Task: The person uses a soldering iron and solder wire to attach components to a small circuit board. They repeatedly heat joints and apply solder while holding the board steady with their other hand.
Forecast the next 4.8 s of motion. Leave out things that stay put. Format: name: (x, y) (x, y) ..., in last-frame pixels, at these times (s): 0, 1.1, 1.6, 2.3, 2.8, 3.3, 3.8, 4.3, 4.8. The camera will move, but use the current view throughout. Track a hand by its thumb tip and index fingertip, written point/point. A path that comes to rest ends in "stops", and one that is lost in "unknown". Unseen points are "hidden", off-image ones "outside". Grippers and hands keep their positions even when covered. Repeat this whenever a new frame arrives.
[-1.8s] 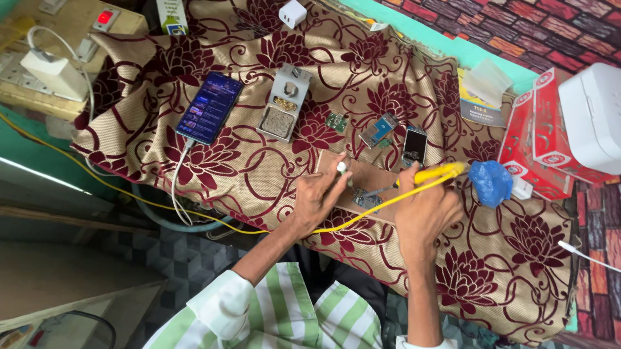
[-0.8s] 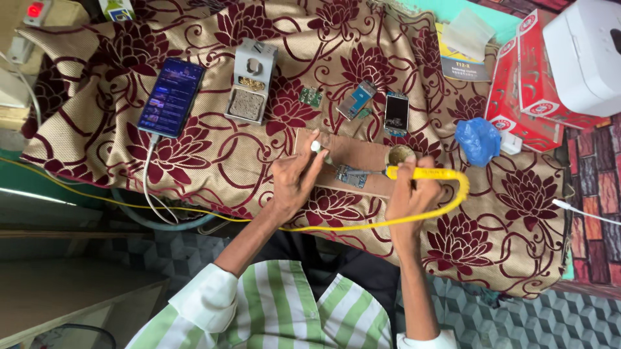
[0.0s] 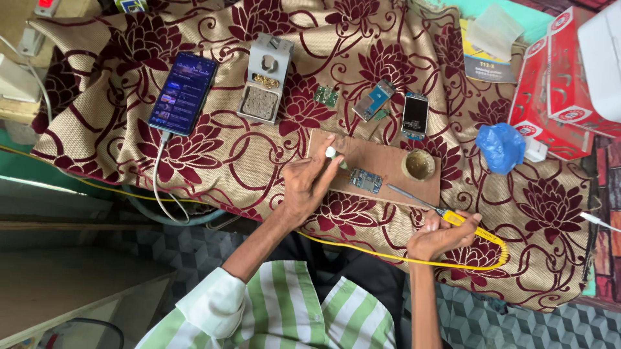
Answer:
yellow soldering iron: (450, 217) (444, 214) (438, 204) (408, 216) (409, 236) (401, 248) (469, 238) (451, 237) (459, 236)
green and white screwdriver: (336, 157) (339, 161) (338, 161) (338, 162) (339, 163) (339, 164) (340, 168) (331, 176) (350, 175)
left hand: (337, 160)/(330, 134) (340, 167)/(337, 141) (339, 167)/(335, 139) (341, 168)/(334, 138) (343, 169)/(337, 139) (342, 171)/(336, 140) (342, 171)/(336, 143) (336, 178)/(323, 153) (353, 180)/(350, 155)
right hand: (478, 218)/(458, 218) (468, 213)/(462, 208) (461, 195)/(452, 205) (407, 216)/(404, 205) (404, 235)/(396, 220) (400, 254)/(396, 235) (504, 251)/(474, 236) (481, 247)/(459, 233) (490, 255)/(467, 234)

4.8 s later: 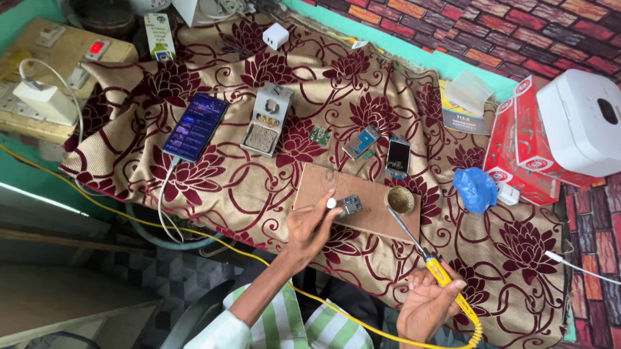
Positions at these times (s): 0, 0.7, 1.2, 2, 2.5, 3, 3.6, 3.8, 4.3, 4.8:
yellow soldering iron: (435, 269) (416, 253) (416, 251) (419, 240) (411, 246) (403, 260) (396, 269) stops
green and white screwdriver: (334, 206) (323, 184) (332, 185) (321, 181) (328, 186) stops
left hand: (337, 210)/(333, 187) (325, 187)/(318, 166) (334, 189)/(330, 170) (322, 183)/(316, 165) (331, 189)/(328, 168) stops
right hand: (462, 287)/(442, 267) (416, 263)/(425, 253) (423, 261)/(426, 251) (418, 244)/(425, 239) (401, 251)/(418, 243) (409, 266)/(415, 265) (399, 276)/(404, 272) (398, 269)/(408, 262) (401, 272)/(399, 263) (403, 282)/(401, 263)

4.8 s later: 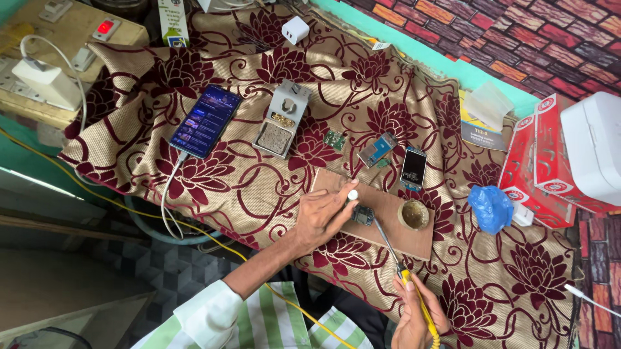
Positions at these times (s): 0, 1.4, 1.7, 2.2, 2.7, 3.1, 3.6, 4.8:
yellow soldering iron: (407, 277) (389, 288) (393, 289) (391, 288) (388, 287) (390, 289) (389, 287) (434, 313)
right hand: (414, 297)/(413, 276) (389, 299)/(391, 285) (391, 298)/(396, 285) (390, 298)/(395, 284) (386, 298)/(391, 286) (390, 301)/(393, 287) (386, 300)/(394, 297) (457, 327)/(432, 316)

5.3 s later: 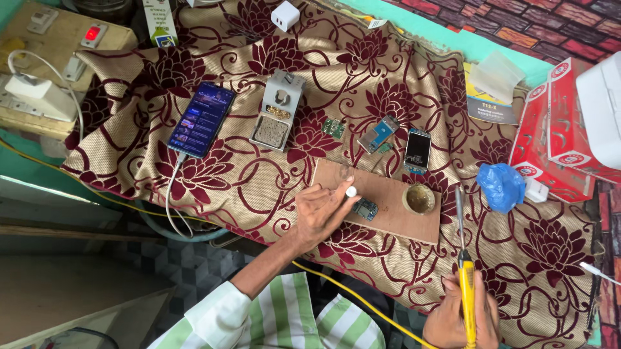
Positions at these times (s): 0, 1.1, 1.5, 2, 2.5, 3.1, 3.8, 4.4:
yellow soldering iron: (467, 271) (443, 240) (459, 261) (421, 273) (409, 268) (426, 258) (458, 297) (424, 283)
right hand: (459, 272)/(477, 273) (454, 236)/(453, 241) (455, 272)/(481, 270) (436, 274)/(433, 271) (422, 265)/(420, 266) (444, 260)/(455, 243) (481, 333)/(451, 313) (445, 300)/(441, 284)

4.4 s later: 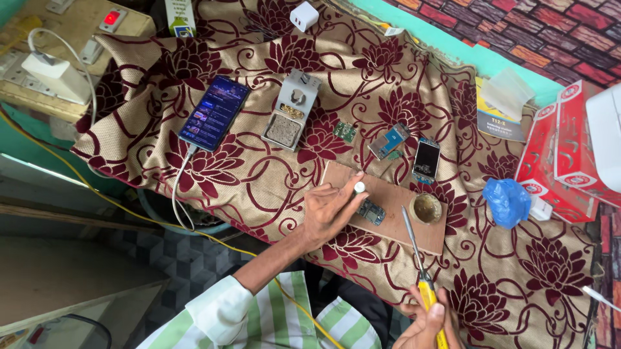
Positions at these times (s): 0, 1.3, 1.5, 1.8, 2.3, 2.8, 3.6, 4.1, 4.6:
yellow soldering iron: (427, 290) hidden hidden (430, 314) (402, 286) (415, 284) (433, 286) (428, 276) (435, 268)
green and white screwdriver: (360, 190) (349, 176) (347, 176) (347, 176) (349, 178) (346, 177) (346, 185) (338, 189) (346, 185)
left hand: (361, 198)/(361, 173) (352, 183)/(347, 158) (352, 181)/(347, 158) (350, 180)/(346, 159) (354, 183)/(347, 160) (349, 180)/(343, 157) (348, 186)/(343, 165) (339, 190)/(332, 170) (324, 206)/(338, 198)

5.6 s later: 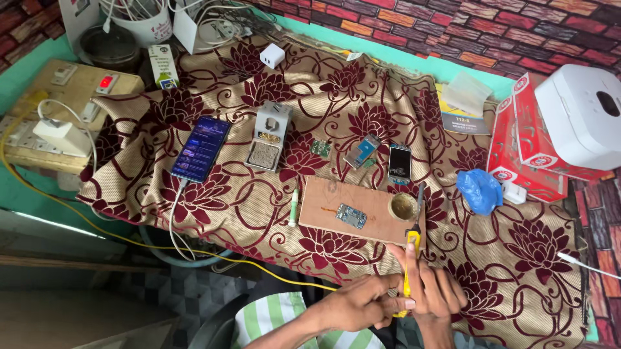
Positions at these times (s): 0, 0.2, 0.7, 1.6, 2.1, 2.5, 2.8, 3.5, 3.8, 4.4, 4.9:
yellow soldering iron: (412, 239) (413, 236) (400, 208) (414, 261) (410, 263) (408, 258) (414, 250) (419, 246) (415, 246) (405, 252) (410, 241)
green and white screwdriver: (294, 208) (294, 208) (294, 208) (294, 208) (294, 208) (294, 208) (294, 208) (294, 208) (290, 204) (297, 205) (318, 209)
left hand: (407, 306)/(407, 299) (407, 297)/(407, 300) (380, 295)/(382, 278) (413, 322)/(408, 313) (373, 299)/(363, 274) (344, 285)/(318, 251) (320, 279)/(290, 244) (287, 226)/(278, 213) (287, 224)/(277, 217) (287, 211)/(278, 208) (317, 206)/(303, 211)
right hand: (395, 247)/(413, 242) (395, 246)/(413, 242) (406, 266)/(482, 301) (419, 269)/(425, 259) (402, 268)/(406, 254) (406, 261)/(415, 255) (413, 257)/(426, 250) (429, 258)/(428, 246) (428, 250)/(422, 243) (419, 251)/(415, 250) (430, 242)/(421, 238)

